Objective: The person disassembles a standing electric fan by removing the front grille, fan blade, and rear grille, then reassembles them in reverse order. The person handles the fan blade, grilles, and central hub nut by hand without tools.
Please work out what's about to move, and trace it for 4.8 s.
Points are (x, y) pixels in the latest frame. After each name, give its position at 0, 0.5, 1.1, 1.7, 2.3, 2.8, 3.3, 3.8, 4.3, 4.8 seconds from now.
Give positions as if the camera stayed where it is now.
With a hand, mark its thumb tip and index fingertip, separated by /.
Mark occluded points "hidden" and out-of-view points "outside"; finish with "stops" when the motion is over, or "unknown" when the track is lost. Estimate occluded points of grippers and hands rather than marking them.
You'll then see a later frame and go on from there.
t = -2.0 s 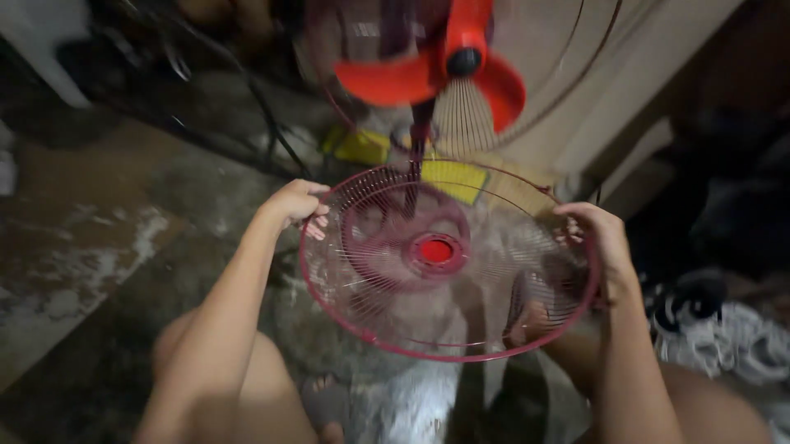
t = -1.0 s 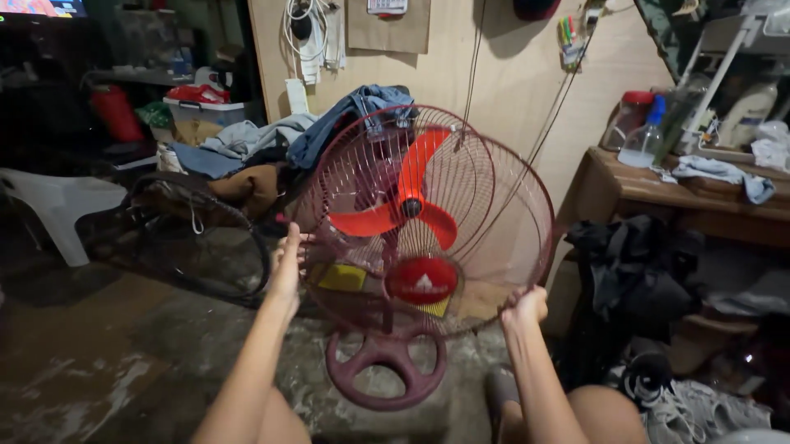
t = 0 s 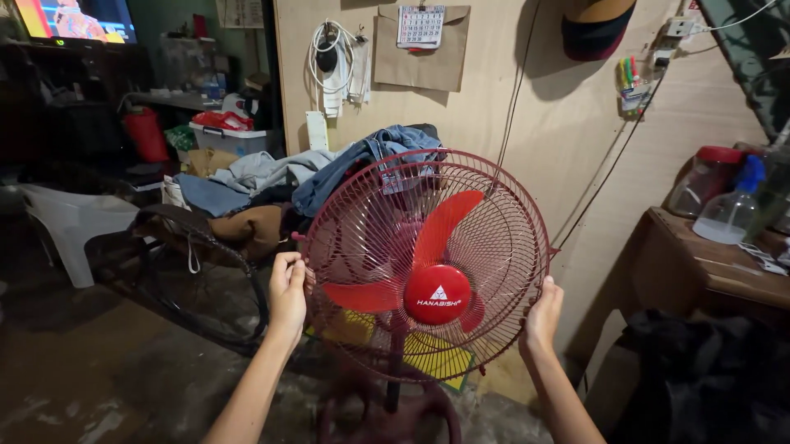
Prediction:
left hand: (301, 262)/(305, 261) (306, 262)/(310, 261) (305, 266)/(310, 263) (304, 267)/(296, 263) (346, 275)/(306, 268) (345, 273)/(306, 265) (362, 269)/(305, 257) (357, 259)/(309, 253) (292, 236)/(318, 241) (302, 243)/(316, 237)
right hand: (552, 281)/(537, 285) (547, 281)/(534, 283) (547, 276)/(533, 279) (551, 275)/(544, 271) (547, 246)/(539, 255) (549, 247)/(547, 244) (546, 247)/(549, 243) (550, 247)/(539, 244) (554, 248)/(545, 249) (555, 246)/(546, 248)

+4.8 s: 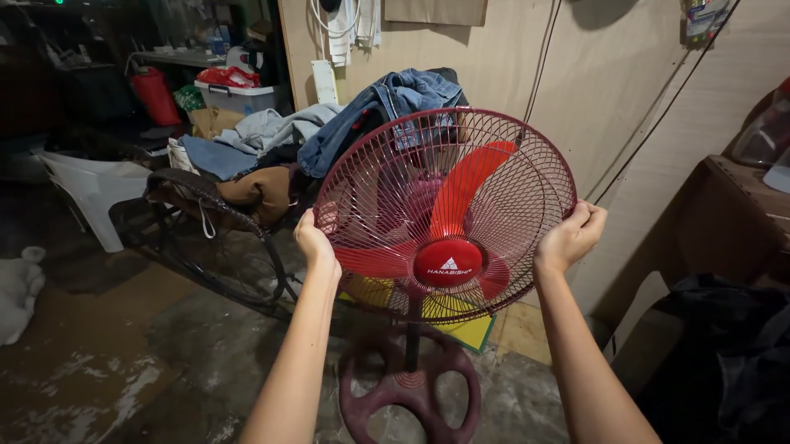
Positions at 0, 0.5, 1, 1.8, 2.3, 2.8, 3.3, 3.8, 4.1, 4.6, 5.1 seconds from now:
maroon wire front grille with red badge: (448, 238) (447, 236) (424, 237) (424, 243) (427, 248) (428, 249) (442, 242) (443, 247) (443, 247) (444, 245) (440, 233)
left hand: (307, 208)/(322, 202) (306, 207)/(327, 204) (308, 298)/(331, 301) (364, 187)/(335, 151) (373, 188)/(345, 162) (384, 189)/(343, 155) (347, 304)/(365, 293) (360, 313)/(368, 294) (359, 304)/(370, 287) (326, 290)/(358, 268) (301, 280)/(340, 273)
right hand: (587, 205)/(576, 208) (585, 207)/(577, 208) (497, 317)/(482, 305) (495, 319)/(490, 310) (506, 321)/(497, 307) (498, 320)/(493, 303) (501, 310)/(489, 293) (493, 313)/(483, 294) (495, 317)/(485, 295) (495, 317)/(485, 294) (505, 306)/(494, 293)

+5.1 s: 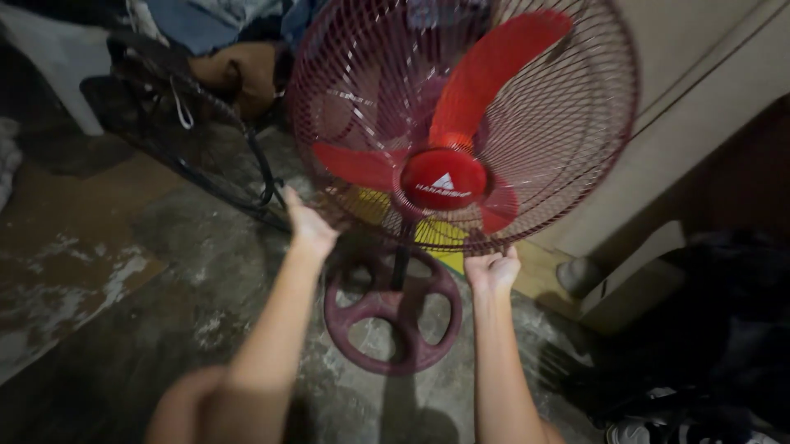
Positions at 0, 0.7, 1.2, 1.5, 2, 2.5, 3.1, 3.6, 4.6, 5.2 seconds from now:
maroon wire front grille with red badge: (452, 150) (446, 151) (452, 152) (452, 149) (450, 154) (451, 157) (437, 157) (442, 155) (441, 160) (466, 153)
left hand: (289, 185)/(333, 182) (286, 64)/(297, 91) (303, 38)/(305, 80) (305, 24)/(308, 78) (253, 71)/(281, 94) (344, 211)/(356, 214) (339, 205)/(348, 211) (341, 205)/(355, 215) (245, 138)/(245, 144) outside
right hand: (507, 238)/(497, 224) (619, 101)/(597, 122) (628, 107)/(589, 106) (627, 108)/(590, 105) (629, 118)/(594, 115) (624, 131)/(598, 131) (511, 246)/(491, 249) (517, 235)/(493, 221) (498, 245)/(467, 235) (488, 251)/(456, 245)

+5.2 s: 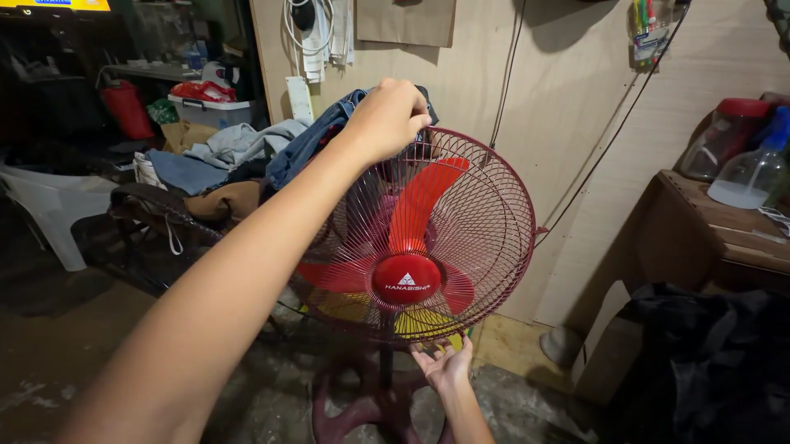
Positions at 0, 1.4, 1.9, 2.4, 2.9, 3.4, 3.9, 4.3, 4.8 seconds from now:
maroon wire front grille with red badge: (407, 255) (410, 264) (389, 288) outside outside outside (349, 438) stops
left hand: (429, 120)/(425, 118) (280, 215)/(283, 217) (254, 246)/(253, 240) outside outside outside (318, 411)/(310, 401) (373, 312)/(359, 266) (370, 301)/(352, 259)
right hand: (464, 333)/(435, 332) (471, 334)/(454, 334) (486, 341)/(466, 346) (483, 430)/(461, 428) outside outside (480, 390)/(484, 395) (429, 287)/(450, 284) (406, 285)/(433, 278)

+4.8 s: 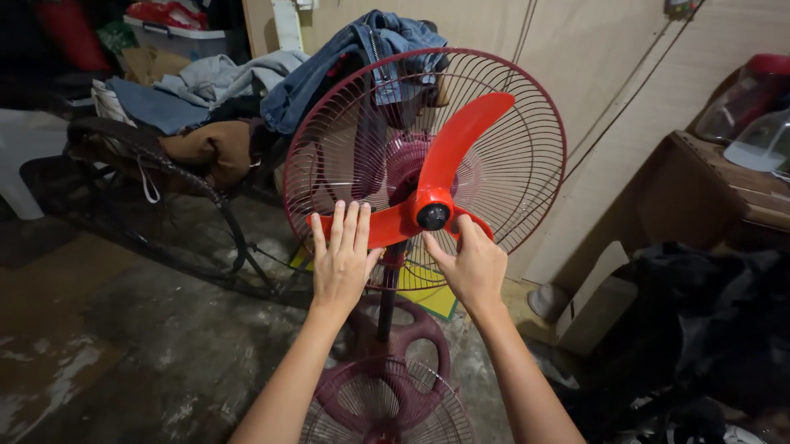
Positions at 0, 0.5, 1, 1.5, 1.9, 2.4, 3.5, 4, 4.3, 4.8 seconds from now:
left hand: (380, 251)/(363, 204) (380, 239)/(370, 197) (386, 232)/(377, 179) (386, 230)/(380, 177) (386, 232)/(380, 181) (397, 241)/(376, 197) stops
right hand: (425, 234)/(454, 227) (425, 225)/(448, 221) (423, 221)/(449, 222) (423, 222)/(444, 216) (422, 220)/(448, 223) (432, 209)/(444, 227) (428, 233)/(441, 208) (429, 226)/(449, 215) (428, 227)/(455, 207) (431, 237)/(448, 208)

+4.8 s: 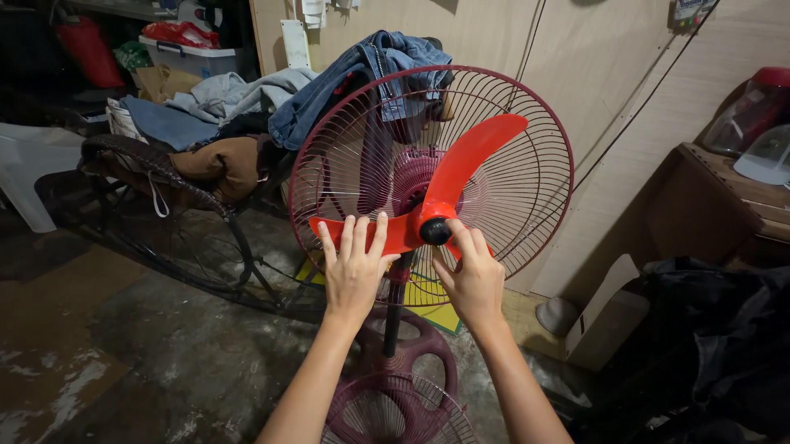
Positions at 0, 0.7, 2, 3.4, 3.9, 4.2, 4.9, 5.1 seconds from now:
right hand: (431, 256)/(448, 226) (429, 242)/(456, 242) (431, 244)/(451, 233) (425, 243)/(454, 251) (427, 248)/(455, 233) (432, 248)/(449, 232) (431, 244)/(452, 243) (431, 241)/(452, 247)

